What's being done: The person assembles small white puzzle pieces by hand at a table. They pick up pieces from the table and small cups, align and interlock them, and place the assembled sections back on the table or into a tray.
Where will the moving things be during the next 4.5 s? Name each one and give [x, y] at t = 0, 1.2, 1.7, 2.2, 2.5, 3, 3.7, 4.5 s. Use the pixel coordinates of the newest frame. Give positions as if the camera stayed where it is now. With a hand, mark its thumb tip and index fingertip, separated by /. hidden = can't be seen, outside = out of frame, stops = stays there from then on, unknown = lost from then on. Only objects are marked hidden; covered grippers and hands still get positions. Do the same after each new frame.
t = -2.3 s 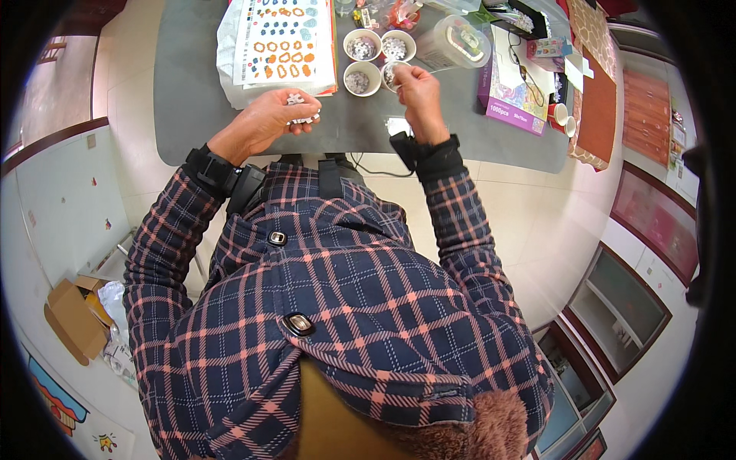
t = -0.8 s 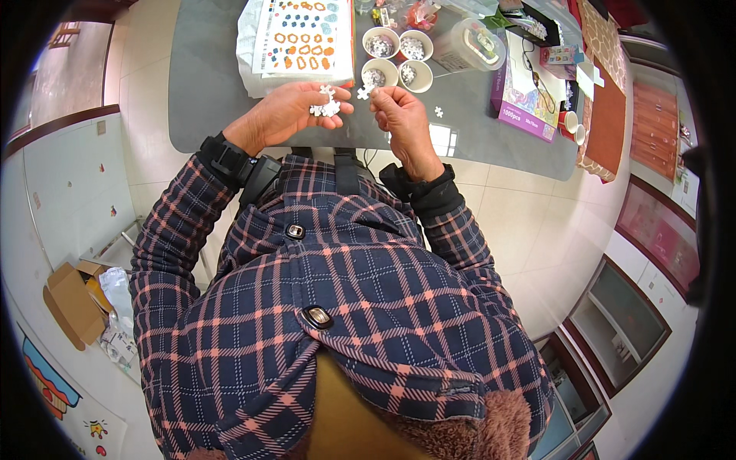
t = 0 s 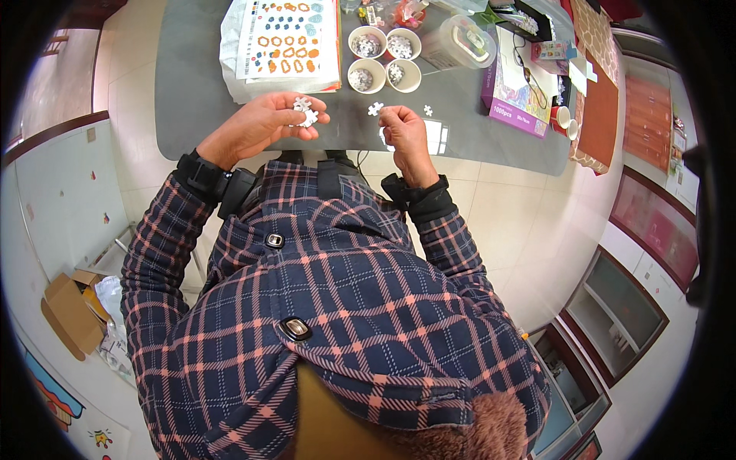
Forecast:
bunch of small white puzzle pieces: [305, 112] [308, 111] [298, 105] [294, 102] [292, 102] [290, 63] [282, 70] [296, 72]
white puzzle piece: [375, 109] [388, 106] [384, 78] [400, 48] [400, 85] [386, 117] [413, 123] [437, 129]
left hand: [306, 114]/[321, 109] [310, 111]/[320, 110] [301, 104]/[311, 106] [299, 101]/[305, 103] [296, 100]/[302, 102] [288, 61]/[296, 60] [288, 60]/[294, 61] [295, 68]/[301, 68]
right hand: [382, 110]/[383, 115] [392, 108]/[392, 114] [389, 81]/[390, 89] [404, 52]/[403, 59] [407, 91]/[407, 97] [390, 123]/[390, 129] unknown

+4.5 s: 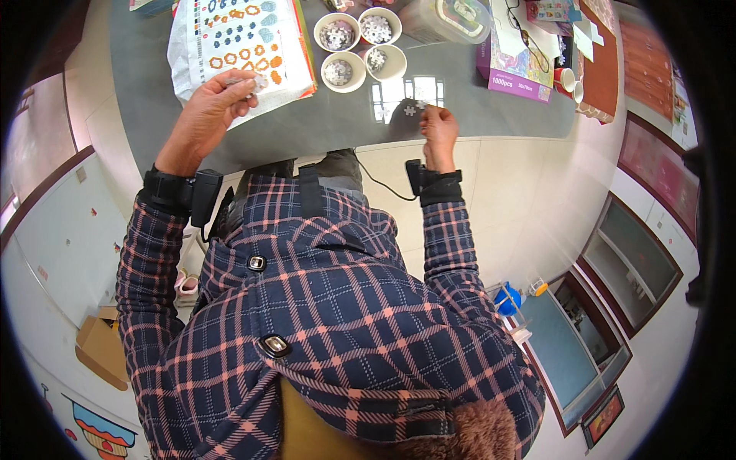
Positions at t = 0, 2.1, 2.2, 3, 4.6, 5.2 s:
bunch of small white puzzle pieces: [250, 84] [278, 109] [278, 109] [271, 123] [265, 120] [284, 127]
white puzzle piece: [421, 105] [405, 112] [405, 112] [405, 112] hidden hidden
white puzzle piece: hidden [296, 112] [298, 112] [295, 113] [361, 63] hidden
white puzzle piece: hidden hidden hidden hidden [277, 106] [295, 111]
left hand: [247, 81]/[255, 78] [290, 105]/[295, 103] [292, 103]/[297, 104] [285, 103]/[293, 105] [269, 109]/[279, 110] [287, 115]/[287, 119]
right hand: [426, 106]/[424, 109] [332, 112]/[332, 113] [313, 117]/[314, 117] [306, 115]/[306, 119] [364, 50]/[362, 60] [305, 98]/[305, 102]

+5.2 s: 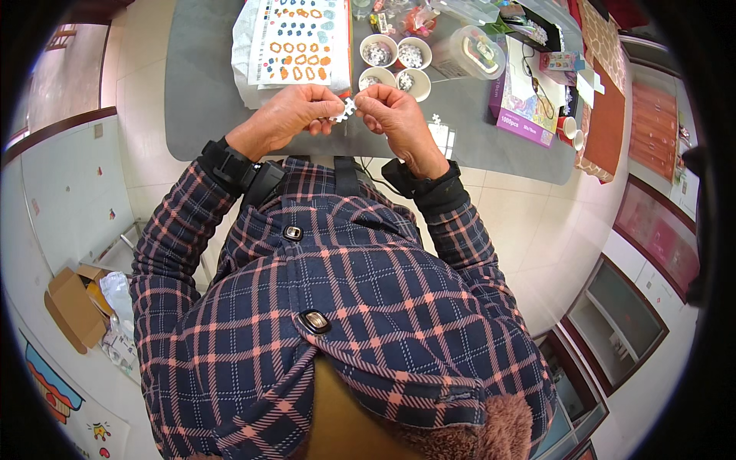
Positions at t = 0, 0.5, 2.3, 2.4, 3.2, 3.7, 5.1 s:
bunch of small white puzzle pieces: [335, 117] hidden hidden hidden [317, 103] [320, 101] [325, 115]
white puzzle piece: [348, 106] [369, 92] hidden hidden hidden hidden hidden
white puzzle piece: hidden [333, 107] [334, 98] [334, 98] [366, 90] [378, 84] hidden
left hand: [341, 107]/[339, 112] [329, 97]/[330, 100] [325, 93]/[329, 93] [327, 93]/[331, 93] [318, 96]/[336, 92] [319, 98]/[338, 90] [338, 101]/[345, 104]
right hand: [360, 96]/[358, 101] [381, 93]/[379, 97] [346, 91]/[344, 98] [343, 92]/[341, 98] [375, 90]/[377, 99] [385, 72]/[384, 81] [352, 101]/[351, 104]

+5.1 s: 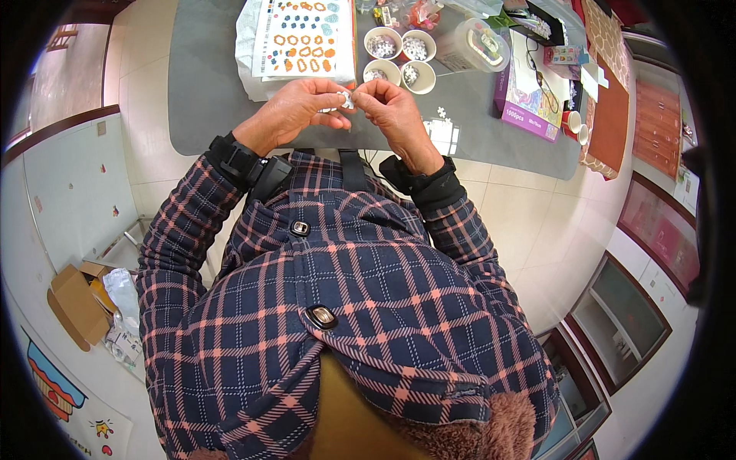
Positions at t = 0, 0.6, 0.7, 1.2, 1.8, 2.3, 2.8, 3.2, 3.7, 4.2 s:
bunch of small white puzzle pieces: [330, 108] [320, 106] [321, 105] [325, 107] [327, 103] [329, 99] [330, 89] [326, 104] stops
white puzzle piece: [347, 100] [388, 120] [396, 123] hidden hidden hidden hidden hidden hidden hidden
white puzzle piece: hidden [345, 98] [347, 98] [356, 98] [349, 110] [370, 91] hidden hidden hidden hidden
left hand: [343, 94]/[350, 97] [340, 87]/[344, 95] [340, 89]/[342, 97] [346, 92]/[346, 100] [352, 95]/[348, 101] [337, 85]/[352, 86] [325, 91]/[343, 84] [341, 90]/[346, 95] [345, 92]/[348, 100] [348, 86]/[355, 97]
right hand: [357, 93]/[356, 97] [395, 116]/[396, 121] [402, 119]/[401, 123] [381, 104]/[376, 107] [351, 119]/[351, 117] [378, 93]/[379, 97] [397, 72]/[395, 76] [366, 84]/[360, 88] [359, 101]/[359, 105] [364, 104]/[368, 108]

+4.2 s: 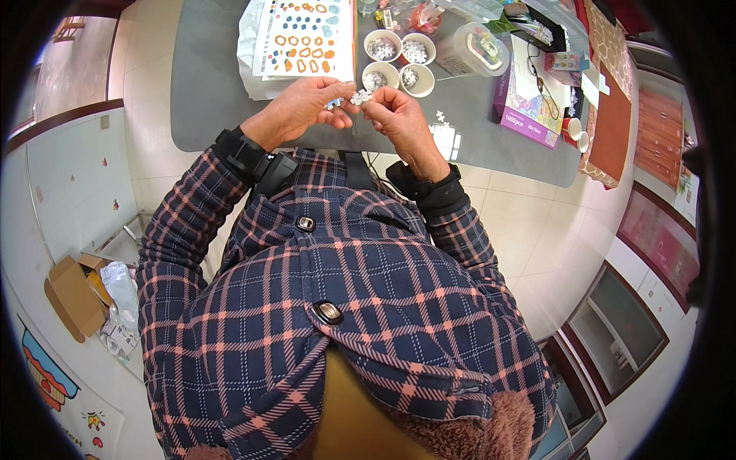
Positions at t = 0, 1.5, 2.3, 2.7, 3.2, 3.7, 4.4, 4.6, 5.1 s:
bunch of small white puzzle pieces: [333, 103] [314, 99] [327, 104] [325, 104] [331, 96] [356, 105] hidden hidden hidden
white puzzle piece: hidden [338, 94] [352, 99] [351, 95] [415, 125] hidden hidden hidden hidden
left hand: [350, 86]/[357, 97] [330, 82]/[333, 89] [345, 87]/[346, 95] [340, 87]/[344, 93] [329, 97]/[349, 89] [351, 103]/[361, 97] [344, 93]/[347, 101] [347, 94]/[348, 103] [349, 99]/[349, 101]
right hand: [365, 104]/[369, 108] [375, 73]/[373, 79] [362, 89]/[359, 99] [364, 90]/[361, 98] [413, 126]/[412, 130] [375, 108]/[370, 107] [364, 105]/[364, 97] [365, 103]/[364, 97] [367, 101]/[362, 106]

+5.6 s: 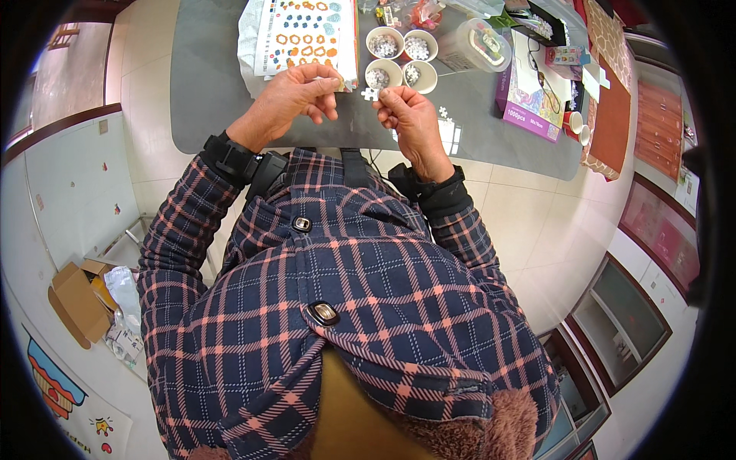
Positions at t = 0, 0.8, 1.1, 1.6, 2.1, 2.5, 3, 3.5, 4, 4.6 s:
white puzzle piece: [370, 94] [374, 95] [383, 91] [435, 105] [461, 115] [443, 116] [427, 115] [394, 116] [388, 110] [368, 94]
white puzzle piece: [347, 85] [340, 86] [339, 86] [334, 86] [341, 89] [314, 89] [241, 62] [217, 45] [221, 43] [202, 53]
left hand: [335, 83]/[341, 85] [329, 82]/[335, 78] [328, 81]/[332, 82] [325, 82]/[327, 85] [332, 85]/[332, 90] [312, 79]/[313, 81] [234, 61]/[246, 49] [215, 47]/[220, 39] [217, 43]/[219, 41] [197, 53]/[202, 50]
right hand: [385, 91]/[383, 96] [387, 93]/[386, 101] [392, 93]/[390, 97] [436, 112]/[435, 114] [461, 119]/[458, 119] [448, 120]/[448, 122] [428, 118]/[428, 106] [406, 109]/[409, 110] [389, 115]/[394, 107] [367, 96]/[375, 89]

